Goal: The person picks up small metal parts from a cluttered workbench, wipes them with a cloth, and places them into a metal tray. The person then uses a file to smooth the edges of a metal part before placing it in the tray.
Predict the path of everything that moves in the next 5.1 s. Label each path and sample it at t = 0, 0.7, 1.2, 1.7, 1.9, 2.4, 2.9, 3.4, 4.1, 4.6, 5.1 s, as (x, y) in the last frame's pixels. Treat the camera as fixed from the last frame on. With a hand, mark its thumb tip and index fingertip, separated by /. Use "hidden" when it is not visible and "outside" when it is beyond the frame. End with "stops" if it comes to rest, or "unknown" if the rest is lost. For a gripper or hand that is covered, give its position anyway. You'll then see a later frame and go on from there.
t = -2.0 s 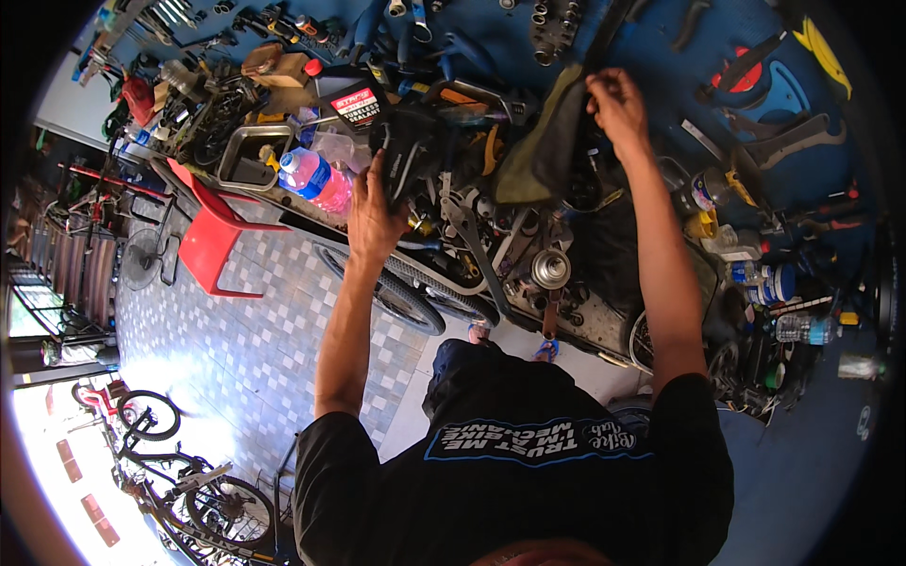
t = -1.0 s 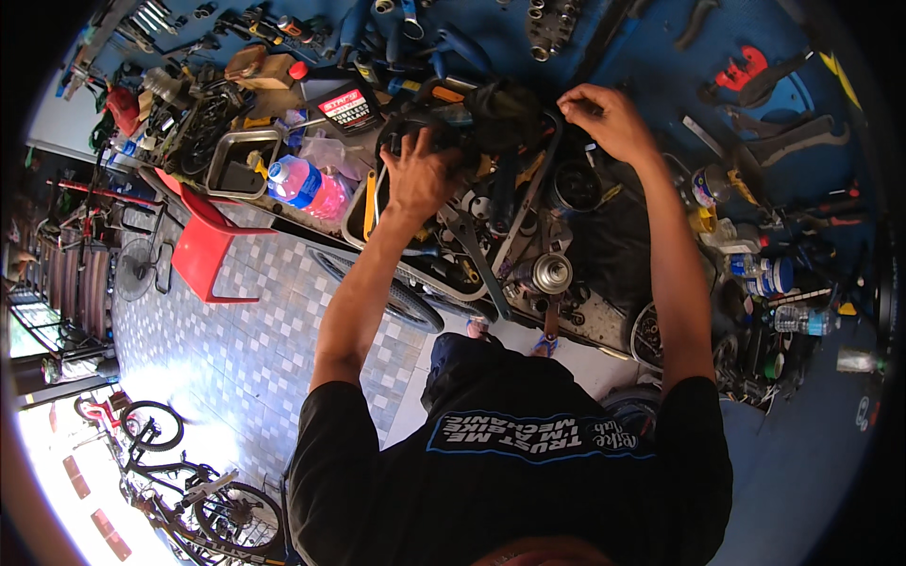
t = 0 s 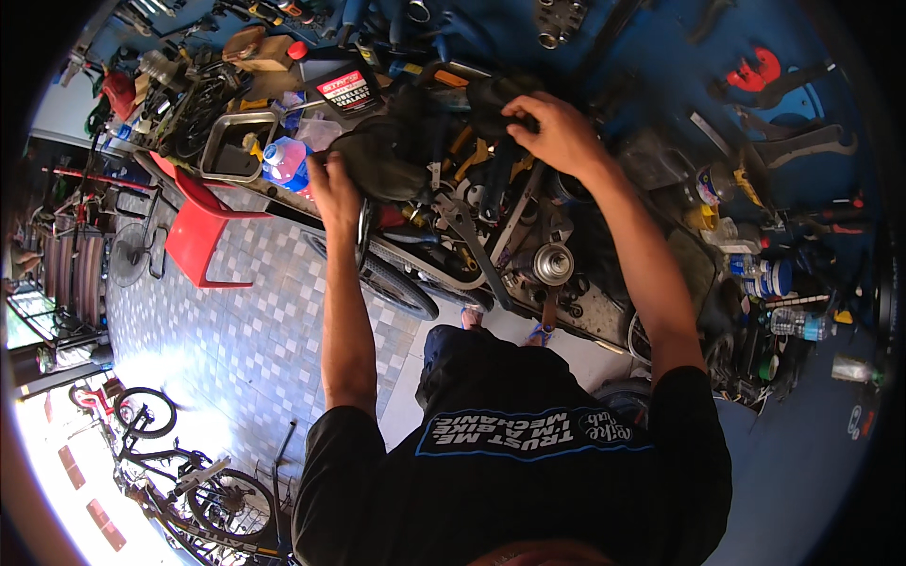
olive green cloth: (498, 103) (540, 61) (514, 47) (476, 42) (432, 109) stops
black bicycle saddle: (371, 170) (384, 137) (333, 136) (407, 132) (405, 142) (379, 154) (341, 183) (446, 169) (461, 195) (455, 204) (455, 204)
left hand: (330, 153)/(326, 152) (394, 149)/(379, 113) (338, 110)/(306, 85) (423, 136)/(403, 90) (421, 153)/(400, 112) (390, 158)/(360, 124) (346, 177)/(310, 150) (486, 196)/(484, 147) (525, 188)/(531, 160) (338, 208)/(334, 205) (342, 208)/(338, 203)
right hand: (505, 131)/(502, 105) (530, 47)/(546, 36) (510, 40)/(517, 26) (482, 21)/(486, 0) (505, 115)/(477, 89) (516, 176)/(469, 145) (496, 109)/(470, 59) (502, 139)/(463, 101) (622, 140)/(628, 117) (628, 155)/(631, 131) (561, 224)/(559, 189)

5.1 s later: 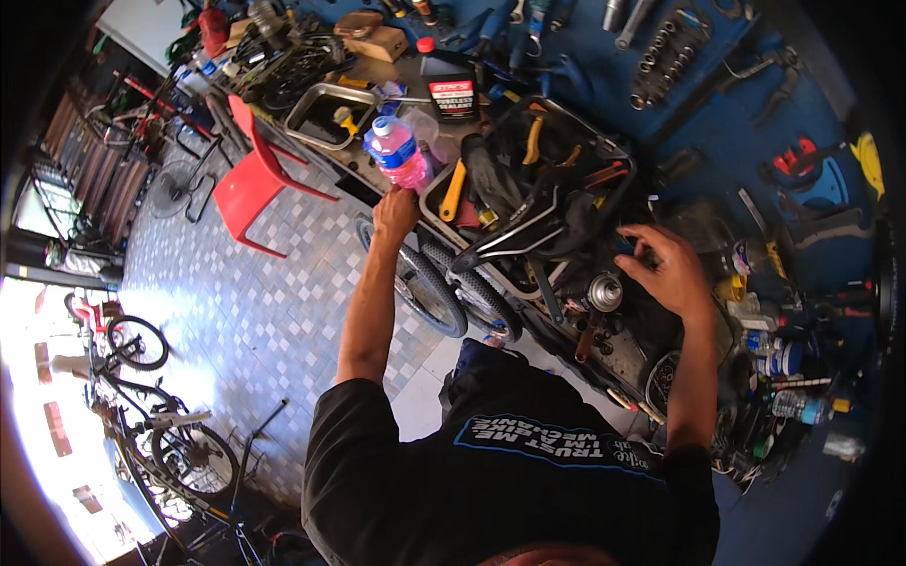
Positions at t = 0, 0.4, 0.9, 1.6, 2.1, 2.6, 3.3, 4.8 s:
grey-handled wire brush: hidden (398, 189) (483, 163) (720, 413) (731, 395) (738, 374) (742, 355) (747, 367)
small metal ring part: (644, 255) (647, 245) (676, 346) (704, 423) (699, 389) (684, 346) (720, 348) (733, 372)
left hand: (415, 202)/(412, 196) (387, 193)/(378, 190) (399, 196)/(408, 203) (697, 424)/(694, 413) (696, 401)/(699, 389) (680, 353)/(690, 337) (717, 354)/(720, 343) (727, 377)/(735, 368)
right hand: (623, 257)/(627, 228) (626, 253)/(632, 227) (645, 342)/(650, 315) (729, 412)/(717, 409) (741, 396)/(728, 388) (733, 381)/(739, 376) (738, 359)/(745, 350) (745, 370)/(751, 362)

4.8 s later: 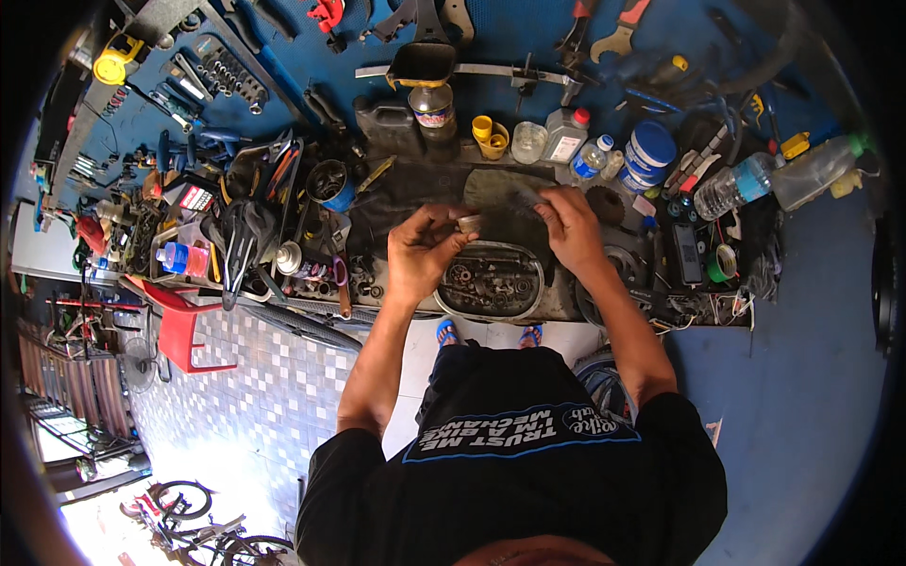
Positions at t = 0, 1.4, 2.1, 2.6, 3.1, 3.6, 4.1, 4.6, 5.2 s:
grey-handled wire brush: (535, 200) (474, 197) (513, 183) (514, 189) (506, 184) (546, 184) (554, 189) (475, 198) (490, 185)
small metal ring part: (469, 224) (468, 215) (465, 205) (467, 204) (469, 202) (469, 214) (471, 214) (475, 216) (472, 205)
right hand: (538, 204)/(537, 190) (503, 202)/(502, 185) (523, 201)/(524, 183) (518, 202)/(523, 189) (518, 205)/(517, 190) (547, 196)/(552, 183) (549, 201)/(555, 189) (499, 206)/(504, 188) (507, 206)/(514, 187)

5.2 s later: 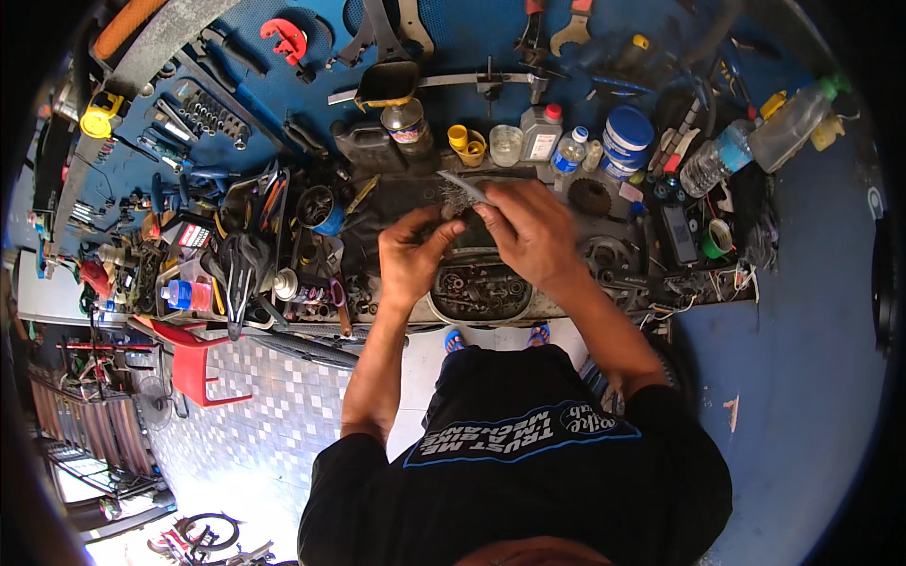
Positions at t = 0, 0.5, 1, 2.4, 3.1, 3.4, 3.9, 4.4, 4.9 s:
grey-handled wire brush: (467, 191) (470, 199) (471, 202) (523, 200) (526, 202) (493, 219) (450, 241) (480, 211) (515, 187)
left hand: (452, 226)/(447, 209) (455, 229)/(445, 216) (461, 235)/(449, 218) (454, 236)/(451, 212) (461, 241)/(457, 221) stops
right hand: (486, 209)/(491, 190) (490, 217)/(487, 197) (497, 213)/(496, 193) (522, 215)/(529, 199) (528, 212)/(530, 197) (509, 222)/(501, 205) (494, 222)/(477, 209) (501, 214)/(491, 195) (525, 200)/(527, 184)

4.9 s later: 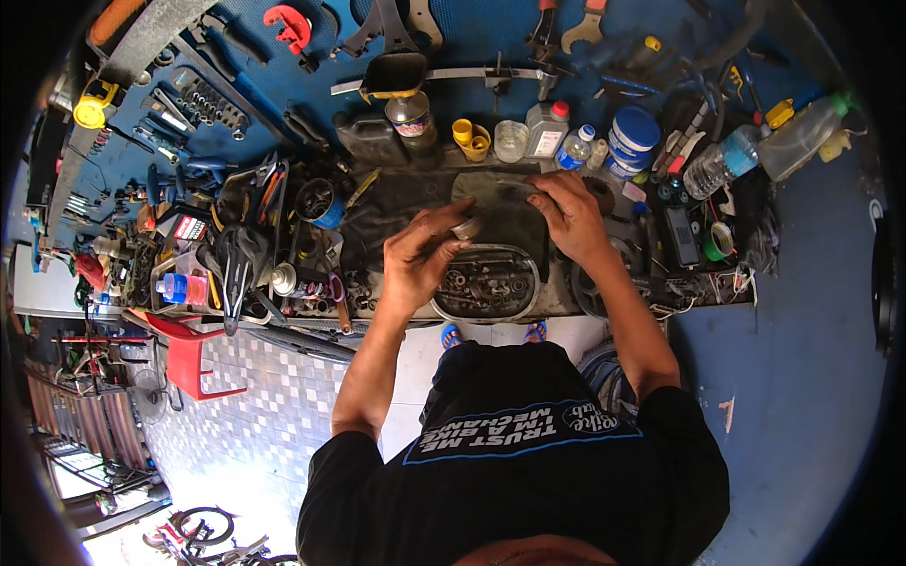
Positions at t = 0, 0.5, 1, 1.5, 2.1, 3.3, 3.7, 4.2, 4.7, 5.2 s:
grey-handled wire brush: (521, 185) (539, 188) (495, 196) (467, 214) (483, 215) (461, 218) (479, 203) (464, 218) (481, 201) (478, 207)
small metal ring part: (466, 228) (467, 218) (456, 212) (463, 217) (471, 223) hidden (465, 219) (465, 217) (464, 215) (455, 215)
right hand: (531, 199)/(533, 183) (539, 202)/(544, 187) (514, 202)/(510, 187) (500, 210)/(495, 190) (500, 222)/(498, 203) (492, 214)/(488, 193) (502, 212)/(487, 194) (494, 218)/(483, 198) (505, 206)/(508, 189) (499, 218)/(499, 201)

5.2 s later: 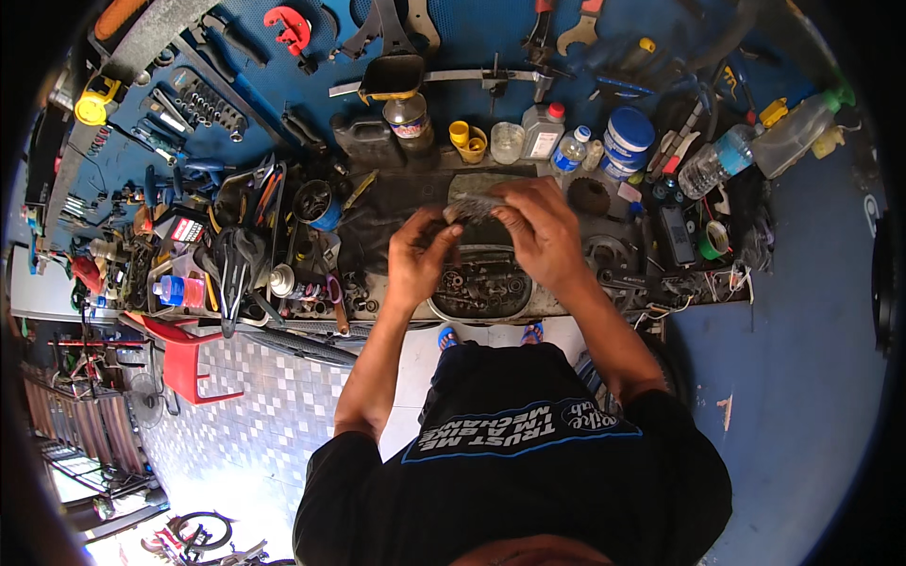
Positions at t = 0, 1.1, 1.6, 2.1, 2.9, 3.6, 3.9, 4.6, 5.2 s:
grey-handled wire brush: (476, 207) (500, 179) (444, 184) (471, 190) (524, 196) (441, 235) (456, 213) (487, 196) (527, 186)
left hand: (457, 232)/(454, 220) (452, 231)/(452, 216) (449, 228)/(444, 209) (444, 230)/(439, 211) (453, 231)/(445, 210) (453, 235)/(445, 214) (455, 231)/(449, 215) (447, 220)/(447, 207) (431, 219)/(445, 207)
right hand: (497, 217)/(497, 200) (503, 200)/(506, 180) (474, 203)/(473, 181) (486, 214)/(485, 193) (528, 212)/(532, 195) (479, 224)/(471, 206) (485, 207)/(486, 188) (500, 208)/(500, 193) (527, 202)/(530, 190)

